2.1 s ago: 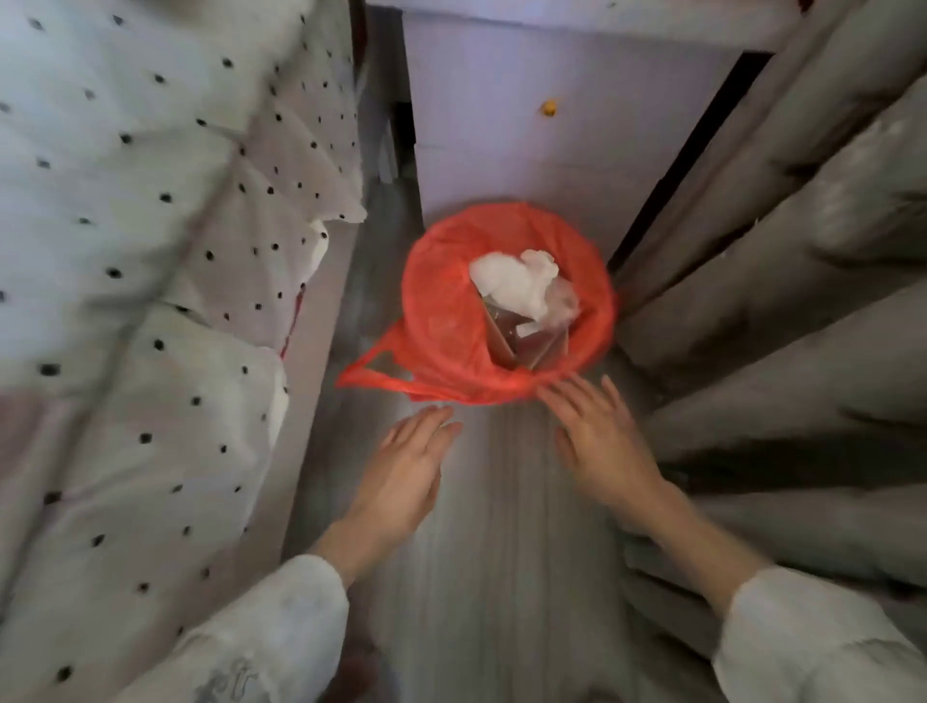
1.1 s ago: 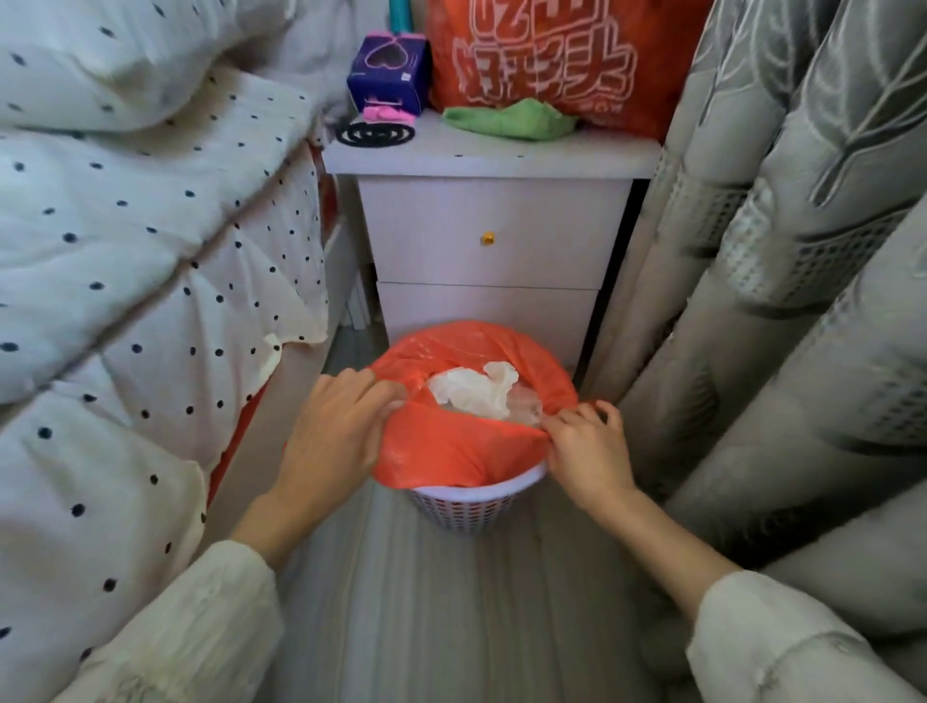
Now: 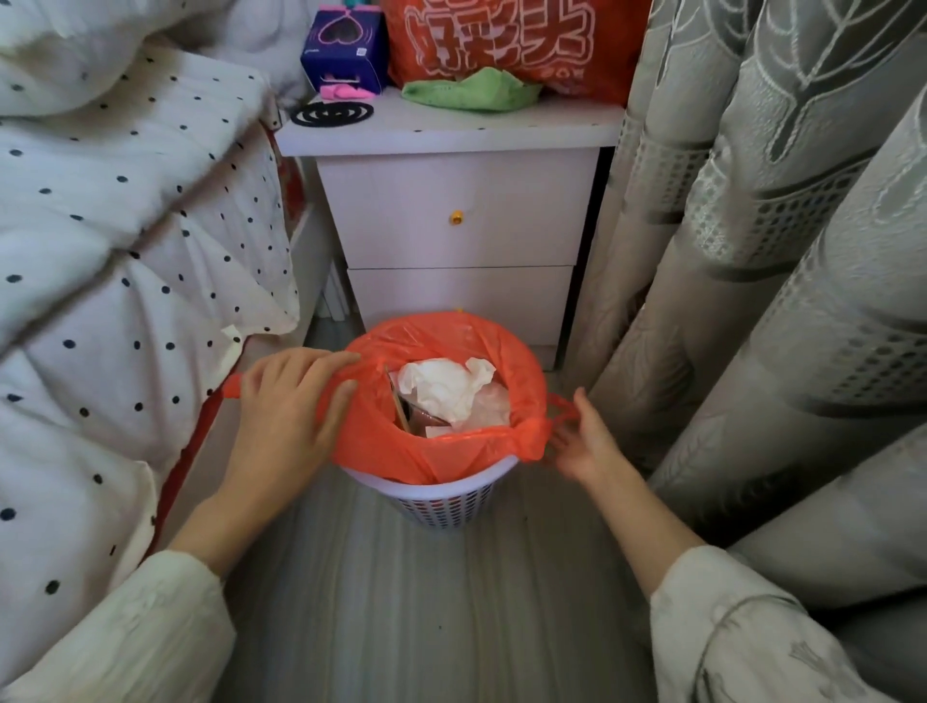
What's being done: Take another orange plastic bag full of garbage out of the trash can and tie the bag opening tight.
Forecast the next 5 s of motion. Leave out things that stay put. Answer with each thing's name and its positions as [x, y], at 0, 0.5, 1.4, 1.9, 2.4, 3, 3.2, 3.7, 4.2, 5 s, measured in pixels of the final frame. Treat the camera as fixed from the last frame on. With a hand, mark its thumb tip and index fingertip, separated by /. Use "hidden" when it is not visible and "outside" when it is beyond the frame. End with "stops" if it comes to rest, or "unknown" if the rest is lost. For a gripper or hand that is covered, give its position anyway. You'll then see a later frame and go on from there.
orange plastic garbage bag: [439, 399] [446, 395] [445, 388] [429, 352] [453, 375] [472, 388] [462, 406] [455, 421] [455, 376] [438, 399]
white perforated plastic trash can: [437, 490] [437, 490] [437, 490] [437, 490] [437, 490] [437, 490] [437, 490] [437, 490] [431, 481] [402, 505]
left hand: [351, 383]/[350, 363] [385, 385]/[343, 383] [260, 278]/[279, 267] [295, 163]/[293, 139] [387, 386]/[285, 282] [378, 294]/[401, 325] [368, 266]/[392, 304] [397, 357]/[413, 353] [347, 257]/[369, 284] [327, 265]/[350, 298]
right hand: [567, 389]/[544, 402] [532, 233]/[519, 231] [488, 226]/[505, 235] [499, 119]/[493, 140] [519, 303]/[610, 219] [547, 269]/[517, 274] [549, 257]/[542, 300] [505, 331]/[498, 359] [523, 228]/[506, 258] [486, 238]/[474, 285]

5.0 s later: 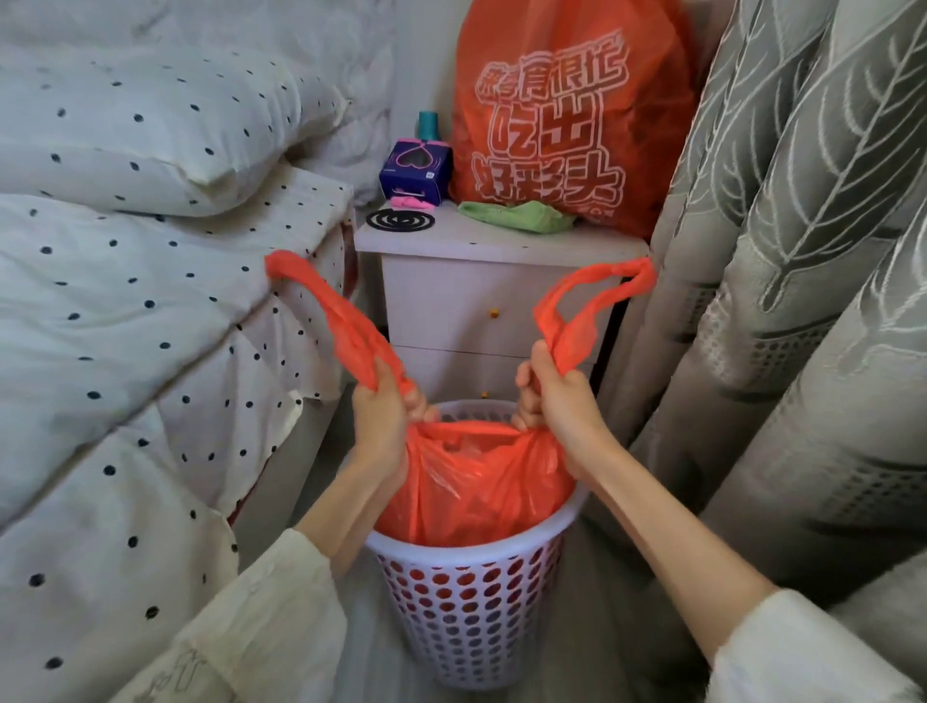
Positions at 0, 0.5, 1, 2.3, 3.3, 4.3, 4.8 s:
orange plastic garbage bag: [472, 478] [471, 505] [506, 499] [511, 549] [521, 415] outside outside
white perforated plastic trash can: [472, 573] [470, 591] [479, 602] [515, 582] [488, 522] stops
left hand: [394, 350]/[411, 381] [459, 415]/[458, 421] [477, 537]/[465, 455] [468, 635]/[459, 611] [409, 514]/[417, 482] outside/[481, 637] [510, 660]/[509, 656]
right hand: [530, 343]/[518, 382] [486, 374]/[468, 406] [550, 393]/[531, 395] [553, 518]/[557, 521] [580, 337]/[582, 333] [519, 641]/[509, 616] [537, 649]/[537, 633]

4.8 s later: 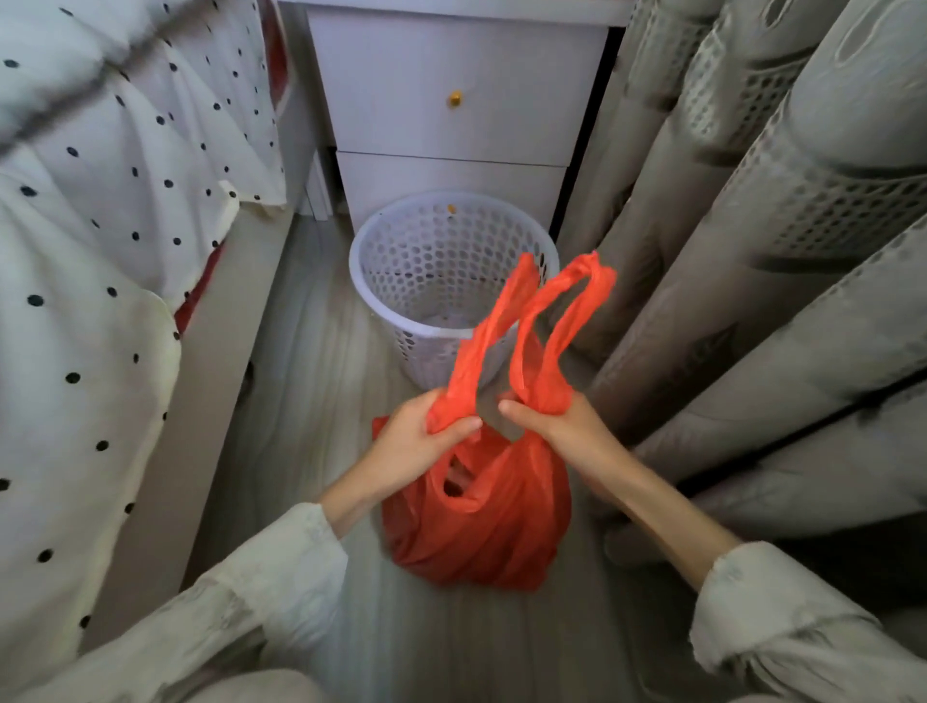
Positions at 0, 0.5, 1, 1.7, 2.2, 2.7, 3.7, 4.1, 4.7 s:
orange plastic garbage bag: [478, 500] [464, 503] [462, 514] [461, 514] [462, 504] [459, 499] [458, 466] stops
left hand: [475, 419]/[474, 416] [437, 387]/[435, 414] [456, 442]/[456, 449] [458, 450]/[474, 439] [440, 368]/[451, 345] [391, 367]/[387, 382] [340, 360]/[351, 370] [412, 405]/[426, 405] [396, 390]/[405, 407]
right hand: [499, 406]/[498, 393] [517, 375]/[520, 396] [459, 438]/[462, 437] [497, 420]/[492, 430] [500, 409]/[482, 388] [539, 365]/[519, 398] [567, 398]/[564, 405] [533, 395]/[515, 412] [522, 380]/[515, 391]

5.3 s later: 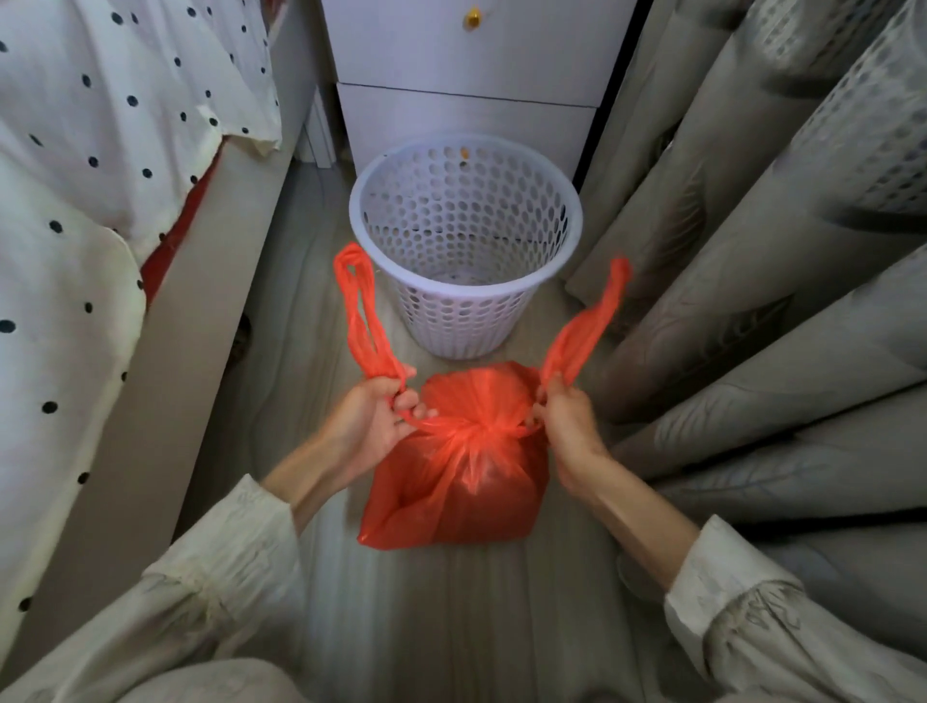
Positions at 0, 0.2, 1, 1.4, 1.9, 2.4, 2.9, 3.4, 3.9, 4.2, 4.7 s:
orange plastic garbage bag: [463, 457] [478, 471] [477, 517] [469, 494] [471, 490] [468, 495] [463, 492] [472, 495] [478, 495] [490, 470] [490, 459]
left hand: [405, 383]/[412, 374] [428, 384]/[442, 384] [439, 385]/[439, 368] [472, 402]/[420, 431] [450, 419]/[451, 447] [475, 461]/[482, 455] [491, 444]/[489, 449] [477, 438]/[478, 426] [481, 431]/[473, 450] [484, 431]/[477, 448] [459, 444]/[452, 464]
right hand: [550, 375]/[532, 392] [518, 372]/[499, 376] [448, 427]/[464, 451] [485, 399]/[490, 438] [486, 425]/[484, 429] [493, 471]/[484, 460] [498, 438]/[493, 423] [495, 427]/[485, 418] [504, 410]/[499, 417] [543, 391]/[544, 392] [543, 400]/[552, 407]

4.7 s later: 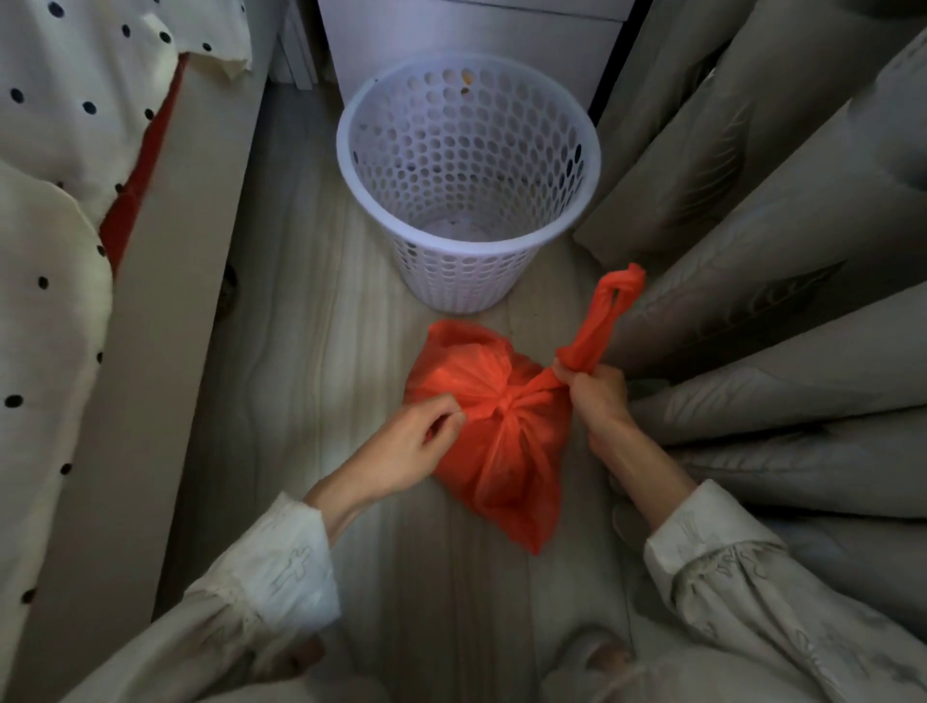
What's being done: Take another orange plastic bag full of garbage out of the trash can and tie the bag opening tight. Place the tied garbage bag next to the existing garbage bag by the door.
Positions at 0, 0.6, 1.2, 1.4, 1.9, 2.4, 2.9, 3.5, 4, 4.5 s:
left hand: [462, 413]/[455, 435] outside unknown
right hand: [548, 363]/[556, 368] [469, 588]/[459, 626] unknown

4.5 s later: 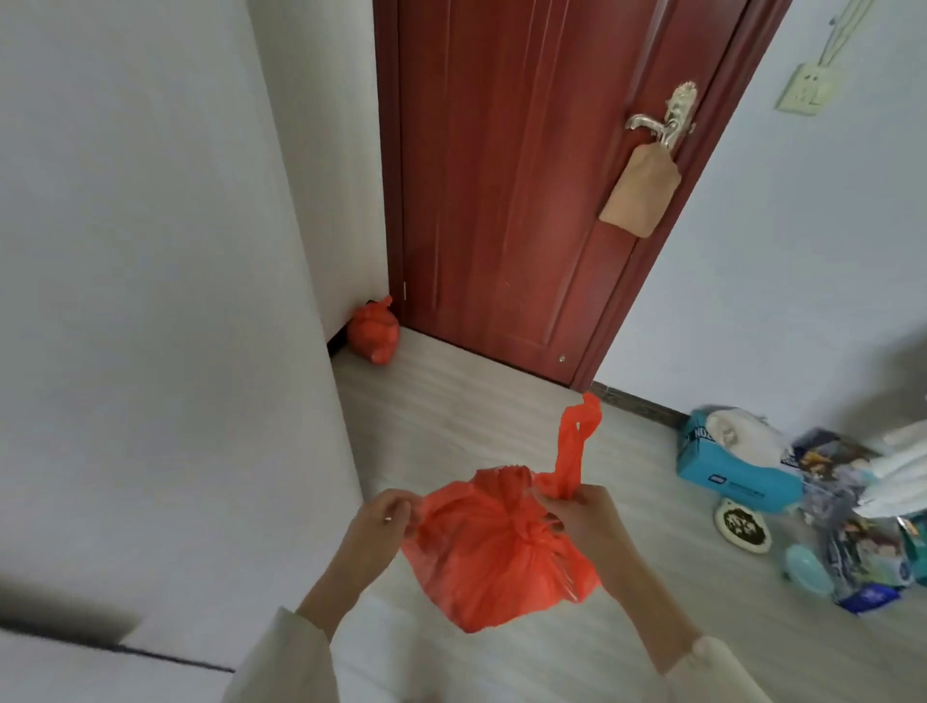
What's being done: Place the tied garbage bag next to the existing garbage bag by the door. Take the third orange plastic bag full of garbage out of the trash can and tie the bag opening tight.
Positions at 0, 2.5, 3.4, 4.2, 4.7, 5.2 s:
orange plastic garbage bag: [495, 548] [326, 329] [356, 247] hidden hidden hidden
left hand: [401, 505]/[423, 507] [343, 357]/[346, 351] [408, 309]/[401, 309] [580, 520]/[562, 514] outside unknown
right hand: [528, 489]/[531, 506] [340, 327]/[336, 326] [365, 289]/[374, 300] [473, 483]/[489, 491] outside unknown

